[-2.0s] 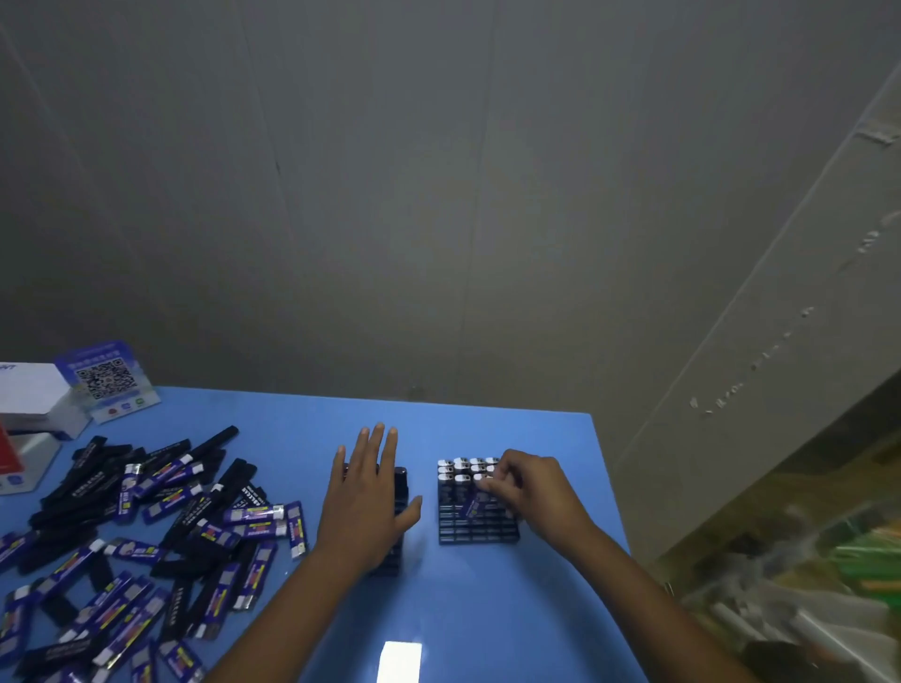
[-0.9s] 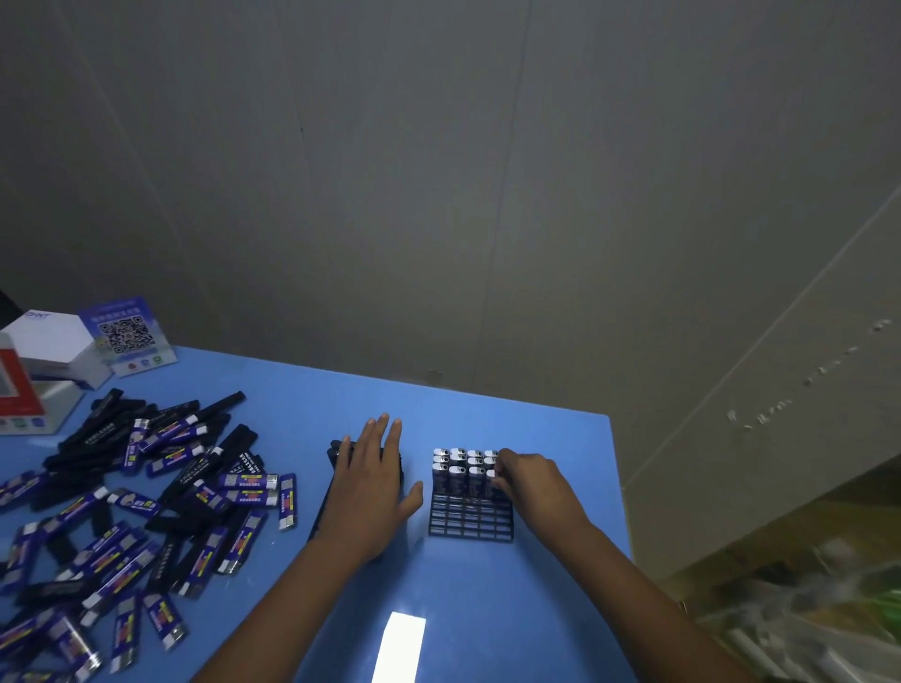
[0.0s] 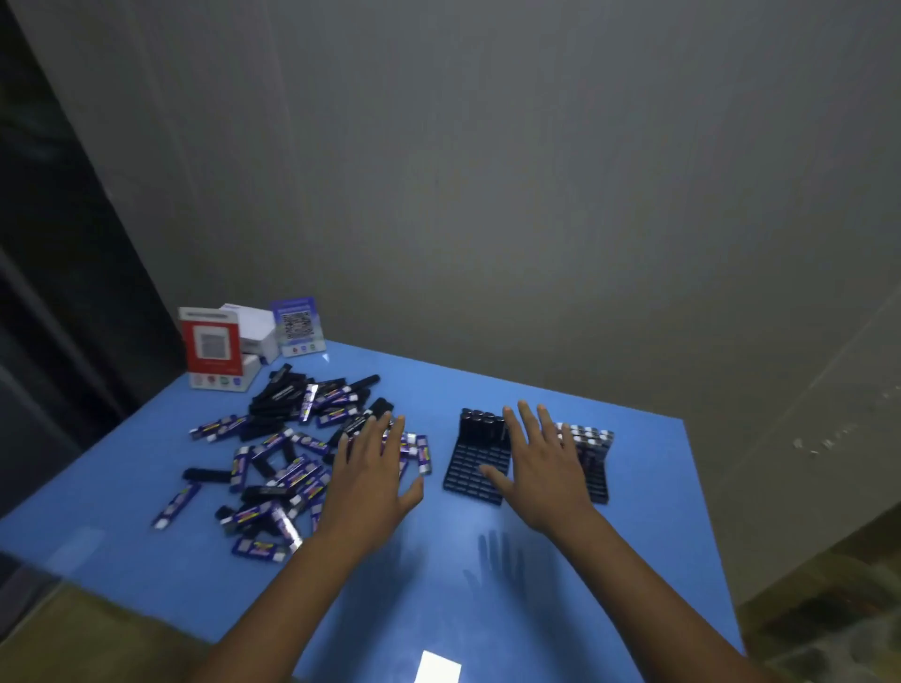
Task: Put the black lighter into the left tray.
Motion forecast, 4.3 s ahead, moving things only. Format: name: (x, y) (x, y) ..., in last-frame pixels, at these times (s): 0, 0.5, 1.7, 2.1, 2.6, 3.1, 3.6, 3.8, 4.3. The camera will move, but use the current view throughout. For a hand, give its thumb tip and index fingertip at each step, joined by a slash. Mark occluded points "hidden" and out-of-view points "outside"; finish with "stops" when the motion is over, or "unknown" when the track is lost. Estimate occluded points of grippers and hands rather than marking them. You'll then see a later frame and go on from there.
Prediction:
bunch of black and purple lighters: hidden hidden hidden hidden hidden hidden (368, 437) (363, 430) (349, 419)
left hand: (422, 468)/(396, 414) (302, 507)/(266, 442) (360, 483)/(348, 412) (359, 472)/(359, 399) (365, 468)/(363, 398) (365, 462)/(366, 404) (358, 454)/(363, 421) (359, 443)/(362, 416) (342, 441)/(346, 401)
right hand: (483, 458)/(510, 402) (373, 483)/(404, 416) (381, 416)/(401, 383) (389, 417)/(407, 386) (405, 414)/(420, 385) (405, 415)/(419, 384) (411, 412)/(425, 382) (416, 412)/(428, 382) (410, 410)/(420, 380)

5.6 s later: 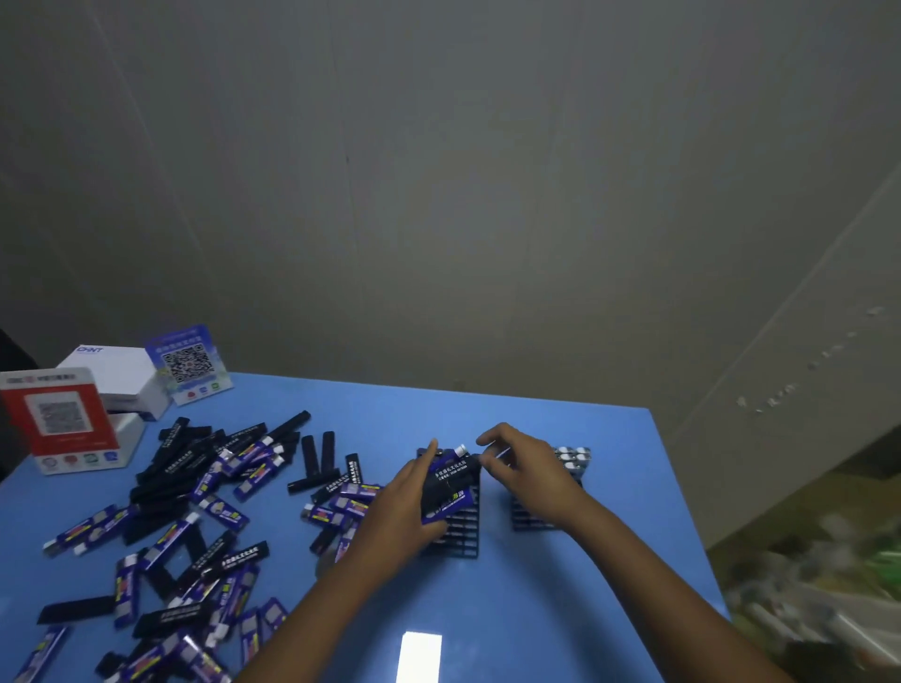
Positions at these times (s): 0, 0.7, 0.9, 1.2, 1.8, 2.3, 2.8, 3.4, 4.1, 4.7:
bunch of black and purple lighters: (448, 484) (518, 511) (501, 512) (457, 500) (398, 493) (382, 490) (381, 492) (379, 486) (398, 483) (493, 515)
black lighter with white lettering: (455, 470) (528, 479) (531, 473) (505, 457) (451, 468) (463, 465) (474, 473) (471, 465) stops
white-headed purple lighter: (449, 456) (527, 485) (509, 484) (461, 474) (395, 465) (377, 462) (377, 463) (374, 458) (397, 454) (506, 479)
white-headed purple lighter: (450, 506) (523, 531) (507, 527) (463, 517) (404, 507) (388, 502) (387, 504) (385, 498) (404, 493) (496, 527)
left hand: (444, 522)/(435, 437) (519, 547)/(502, 462) (502, 541)/(483, 460) (460, 532)/(436, 456) (399, 520)/(380, 445) (385, 519)/(365, 443) (386, 519)/(364, 445) (385, 511)/(363, 441) (402, 506)/(387, 434) (491, 542)/(488, 457)
right hand: (482, 454)/(480, 446) (567, 468)/(559, 465) (568, 463)/(559, 459) (536, 467)/(538, 463) (476, 486)/(457, 438) (457, 472)/(453, 444) (466, 481)/(468, 476) (473, 470)/(462, 456) (466, 461)/(464, 450) (508, 482)/(507, 475)

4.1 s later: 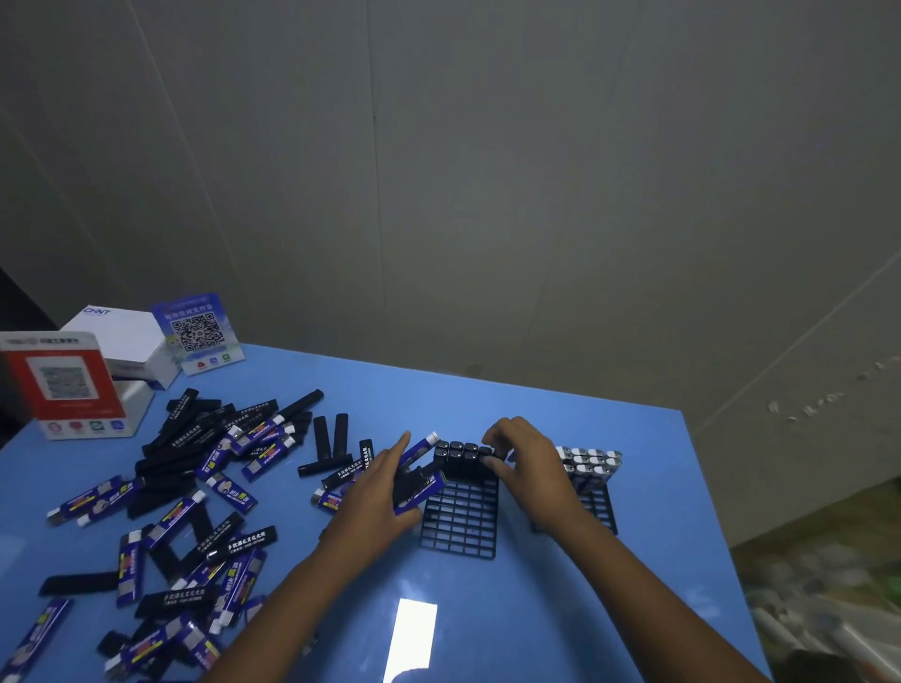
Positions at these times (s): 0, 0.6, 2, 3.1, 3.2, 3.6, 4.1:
bunch of black and purple lighters: (417, 480) (518, 522) (563, 520) (557, 509) (555, 509) (551, 523) (505, 548)
white-headed purple lighter: (418, 451) (538, 488) (649, 492) (629, 482) (629, 482) (636, 490) (647, 502)
black lighter: hidden hidden (562, 508) (556, 498) (553, 496) (563, 503) (518, 523)
white-headed purple lighter: (422, 491) (521, 537) (571, 526) (565, 515) (562, 515) (558, 531) (515, 551)
left hand: (420, 505)/(407, 427) (515, 551)/(516, 460) (564, 541)/(547, 464) (559, 527)/(541, 455) (556, 528)/(538, 456) (549, 547)/(532, 467) (507, 566)/(490, 479)
right hand: (489, 460)/(488, 449) (538, 489)/(537, 482) (640, 489)/(648, 480) (627, 477)/(634, 478) (625, 476)/(633, 476) (596, 497)/(588, 488) (536, 517)/(532, 513)

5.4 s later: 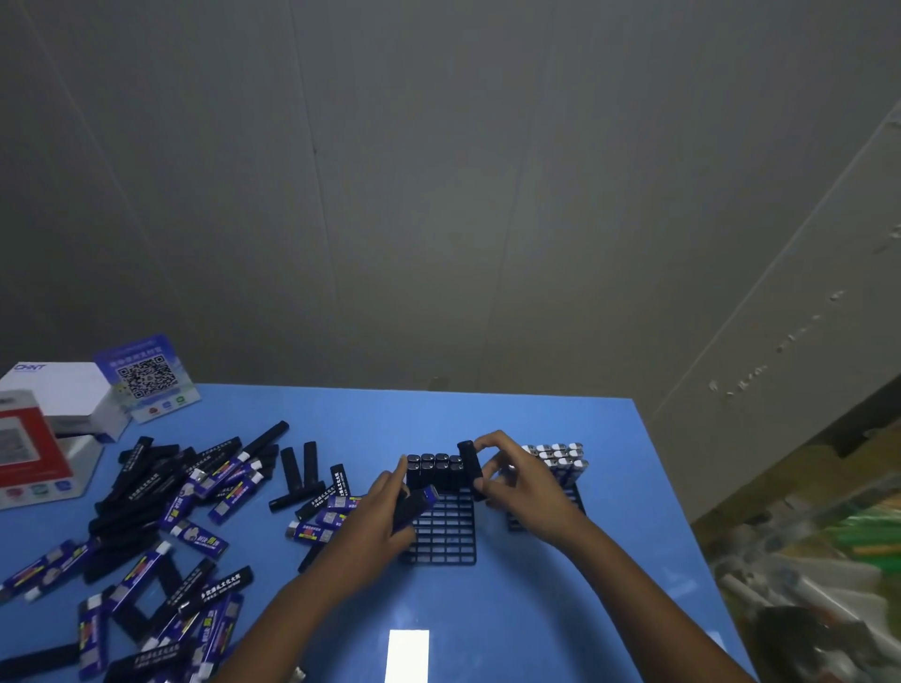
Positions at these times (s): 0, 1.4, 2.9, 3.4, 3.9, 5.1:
bunch of black and purple lighters: (414, 507) (412, 488) (471, 529) (501, 539) (521, 528) (476, 520)
black lighter: (472, 468) (476, 470) (495, 485) hidden hidden hidden
white-headed purple lighter: (421, 504) (418, 487) (491, 517) (561, 491) (615, 475) (531, 483)
black lighter: hidden hidden hidden (503, 537) (524, 526) (478, 518)
left hand: (416, 521)/(405, 447) (414, 499)/(404, 435) (475, 539)/(458, 465) (502, 547)/(479, 479) (524, 536)/(508, 469) (477, 528)/(455, 469)
right hand: (476, 478)/(470, 450) (477, 477)/(480, 463) (503, 525)/(499, 505) (581, 509)/(591, 499) (611, 493)/(615, 448) (531, 480)/(537, 478)

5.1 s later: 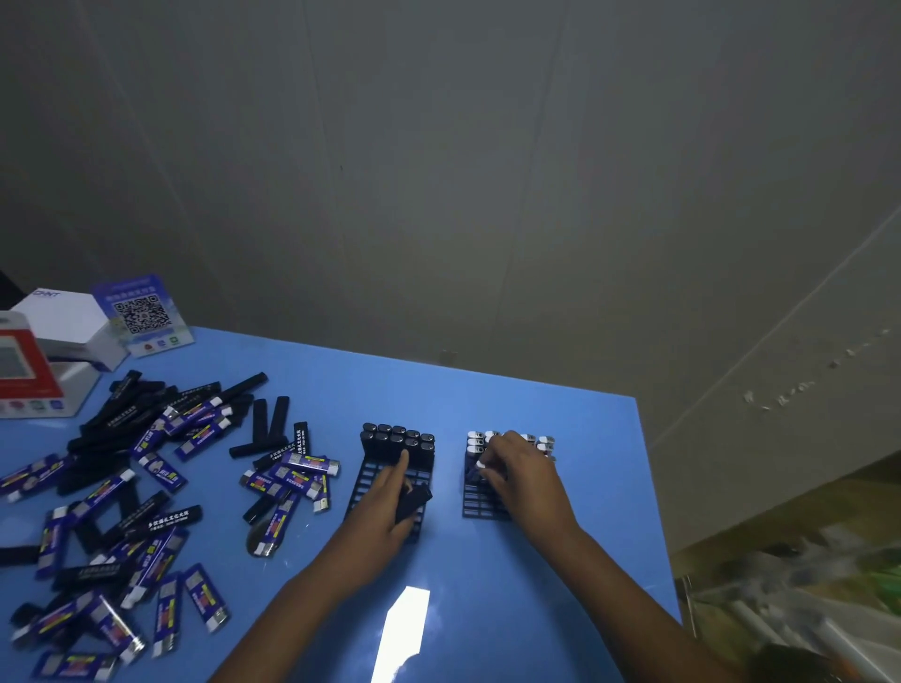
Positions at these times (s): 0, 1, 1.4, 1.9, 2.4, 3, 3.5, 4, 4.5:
bunch of black and purple lighters: (412, 500) (428, 525) (402, 539) (321, 501) (285, 493) (248, 485) (271, 468) (322, 459) (307, 462)
black lighter: (415, 499) (437, 519) (416, 527) (395, 480) (374, 453) (360, 454) (359, 446) hidden hidden
left hand: (412, 509)/(401, 444) (433, 530)/(423, 457) (410, 541)/(403, 470) (332, 503)/(326, 442) (296, 494)/(294, 435) (266, 485)/(260, 423) (290, 473)/(282, 412) (349, 480)/(335, 400) (337, 487)/(318, 403)
right hand: (484, 469)/(488, 468) (451, 520)/(448, 505) (431, 525)/(429, 518) (397, 484)/(390, 470) (380, 460)/(380, 452) (364, 456)/(367, 456) (361, 448)/(357, 444) (321, 454)/(350, 463) (340, 464)/(353, 453)

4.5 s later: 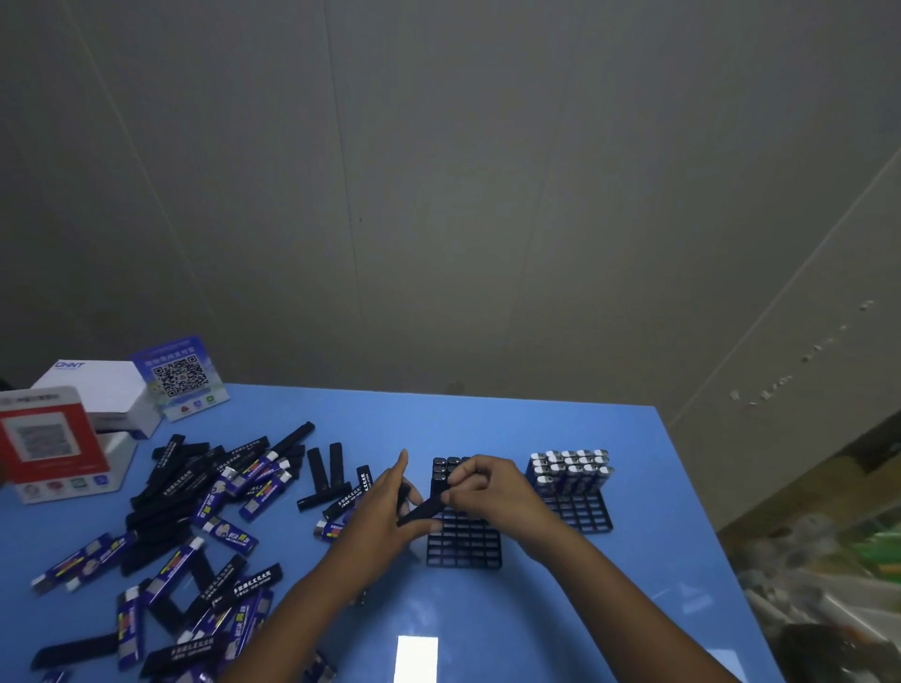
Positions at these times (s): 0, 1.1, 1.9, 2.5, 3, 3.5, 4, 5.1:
bunch of black and purple lighters: (404, 500) (394, 483) (393, 482) (390, 486) (394, 486) hidden hidden hidden
black lighter: (425, 508) (458, 461) (455, 471) (456, 481) (455, 485) hidden hidden (453, 484)
black lighter: hidden (394, 483) (393, 482) (390, 486) (394, 486) (430, 487) (435, 498) (480, 479)
left hand: (439, 520)/(402, 442) (410, 494)/(392, 434) (404, 492)/(391, 435) (402, 495)/(387, 438) (409, 496)/(393, 436) (441, 501)/(429, 439) (453, 518)/(441, 445) (413, 483)/(388, 423)
right hand: (443, 497)/(450, 485) (467, 490)/(459, 430) (459, 469)/(464, 458) (461, 480)/(464, 477) (469, 489)/(458, 483) (439, 485)/(438, 471) (447, 498)/(447, 488) (479, 482)/(483, 466)

